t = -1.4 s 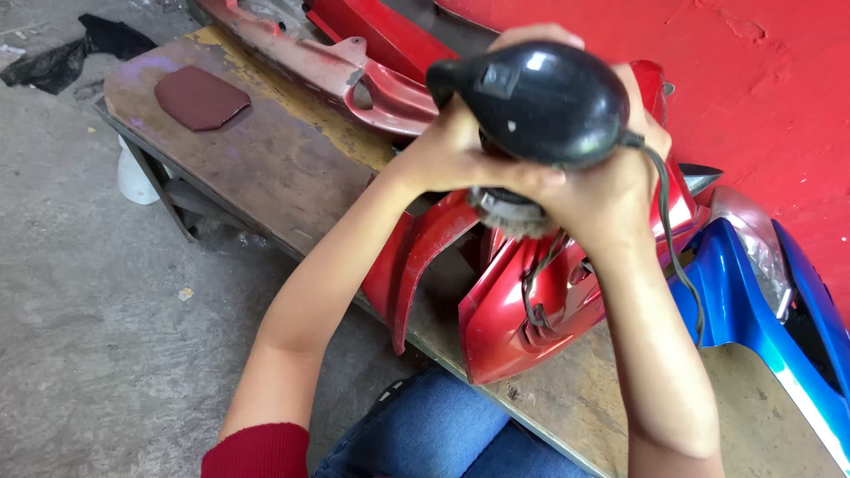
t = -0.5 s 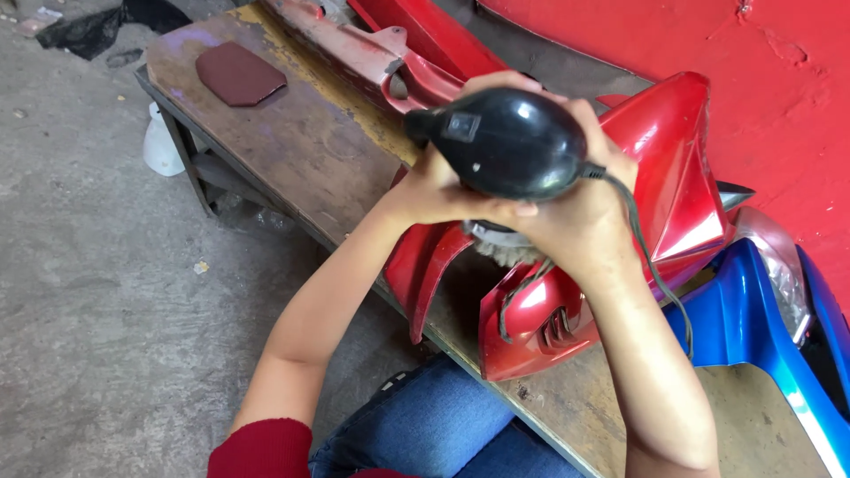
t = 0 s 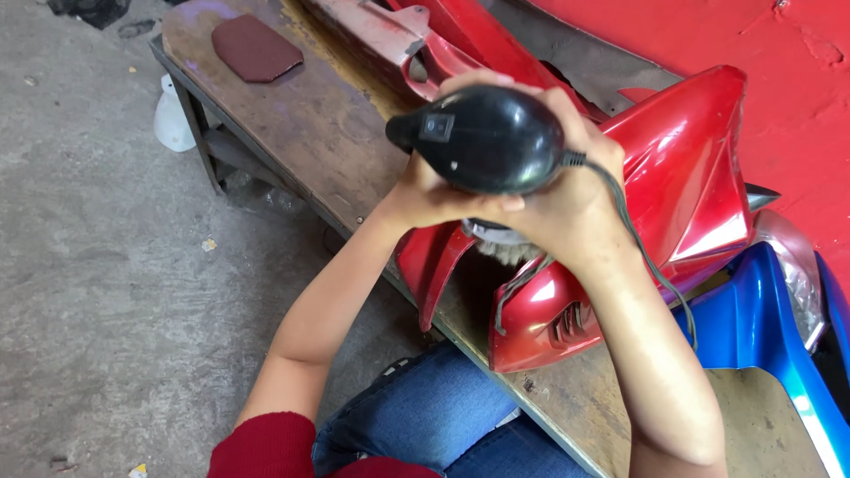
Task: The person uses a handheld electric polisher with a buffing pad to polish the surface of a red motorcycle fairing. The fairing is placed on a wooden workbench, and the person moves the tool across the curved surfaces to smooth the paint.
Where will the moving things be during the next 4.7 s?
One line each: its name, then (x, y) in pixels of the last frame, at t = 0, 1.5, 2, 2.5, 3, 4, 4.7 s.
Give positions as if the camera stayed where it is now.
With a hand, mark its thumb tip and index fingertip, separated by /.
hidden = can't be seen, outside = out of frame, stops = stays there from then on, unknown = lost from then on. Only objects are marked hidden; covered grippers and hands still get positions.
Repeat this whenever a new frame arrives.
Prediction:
left hand: (514, 210)/(495, 97) (530, 237)/(493, 132) (605, 206)/(595, 78) (727, 219)/(773, 71) (805, 257)/outside (764, 325)/outside (712, 346)/(778, 309)
right hand: (465, 176)/(507, 100) (476, 210)/(526, 153) (564, 171)/(627, 89) (679, 171)/(780, 108) (739, 218)/outside (778, 248)/(803, 239) (701, 291)/(676, 268)

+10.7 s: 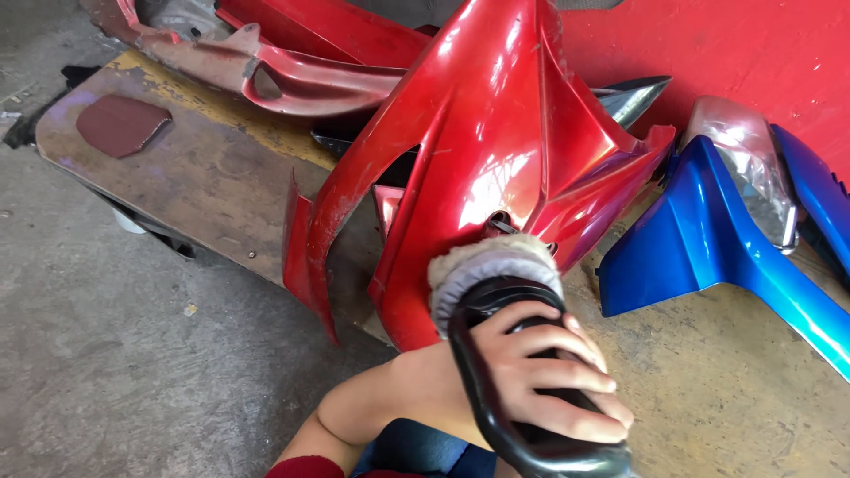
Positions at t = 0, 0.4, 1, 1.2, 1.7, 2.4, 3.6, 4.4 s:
left hand: (583, 443)/(625, 434) (618, 414)/(655, 421) (636, 407)/(674, 404) (632, 410)/(680, 387) (607, 397)/(686, 372) (630, 374)/(728, 304) (551, 316)/(631, 216) (542, 244)/(575, 103)

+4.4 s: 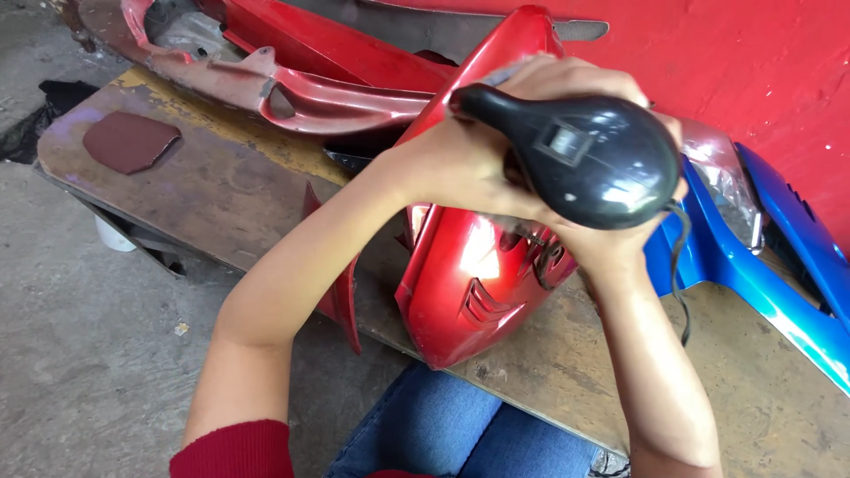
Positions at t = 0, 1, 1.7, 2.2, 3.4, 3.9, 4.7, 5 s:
left hand: (554, 222)/(580, 101) (581, 189)/(615, 47) (607, 159)/(624, 76) (619, 135)/(626, 52) (650, 102)/outside (685, 140)/(710, 65) (667, 166)/(657, 137) (686, 202)/(774, 126)
right hand: (522, 194)/(613, 131) (528, 155)/(613, 78) (592, 119)/(682, 39) (600, 76)/outside (634, 49)/outside (653, 105)/(770, 49) (685, 107)/(789, 63) (707, 128)/(800, 100)

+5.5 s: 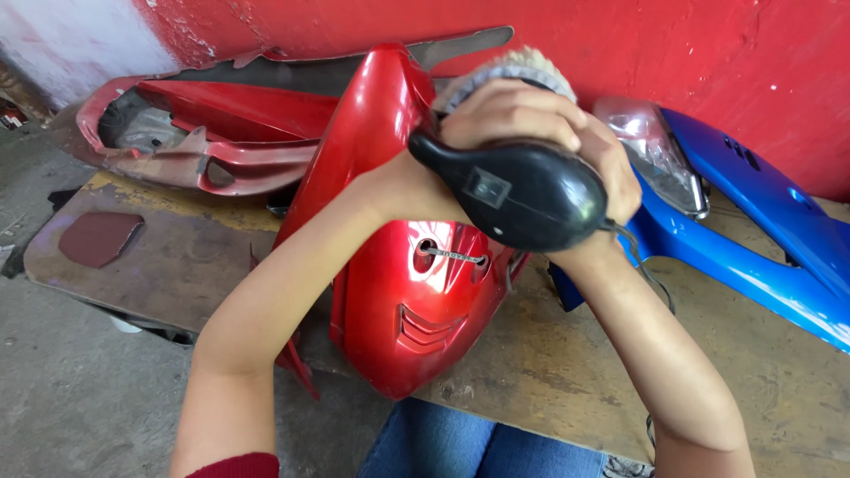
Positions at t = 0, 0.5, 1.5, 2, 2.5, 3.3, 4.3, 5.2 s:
left hand: (519, 226)/(554, 152) (536, 274)/(576, 208) (524, 314)/(576, 254) (523, 353)/(579, 297) (502, 345)/(552, 276) (534, 304)/(577, 238) (524, 129)/(535, 45) (519, 90)/outside
right hand: (522, 150)/(554, 130) (576, 196)/(574, 170) (557, 234)/(555, 216) (562, 249)/(575, 216) (531, 266)/(534, 241) (595, 219)/(568, 196) (484, 98)/(536, 36) (481, 68)/(521, 6)

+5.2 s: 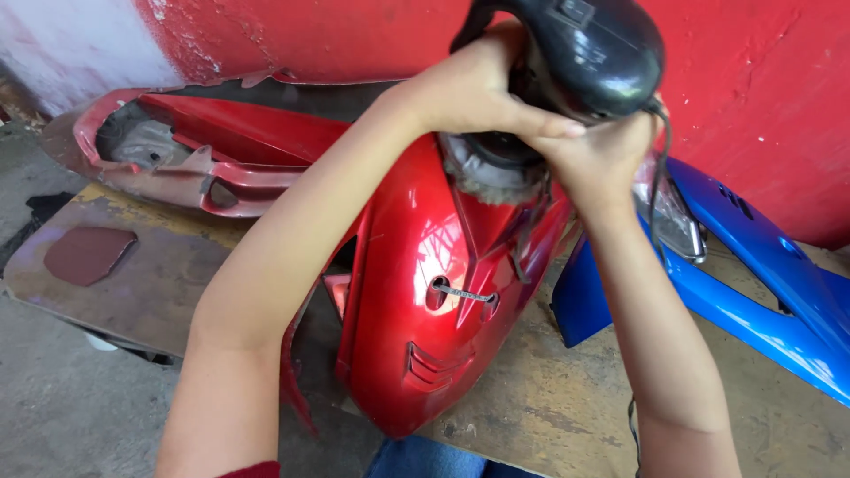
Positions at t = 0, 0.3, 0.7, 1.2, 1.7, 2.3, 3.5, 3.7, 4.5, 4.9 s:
left hand: (561, 140)/(572, 50) (568, 204)/(567, 128) (603, 233)/(601, 145) (625, 277)/(634, 218) (595, 305)/(630, 228) (595, 319)/(610, 248) (576, 370)/(633, 308) (594, 366)/(651, 309) (570, 392)/(628, 352) (551, 411)/(601, 383)
right hand: (518, 114)/(561, 57) (542, 176)/(589, 115) (559, 196)/(613, 145) (590, 224)/(619, 183) (566, 254)/(587, 211) (557, 283)/(587, 238) (548, 296)/(554, 240) (558, 306)/(559, 247) (539, 353)/(566, 330) (543, 373)/(562, 351)

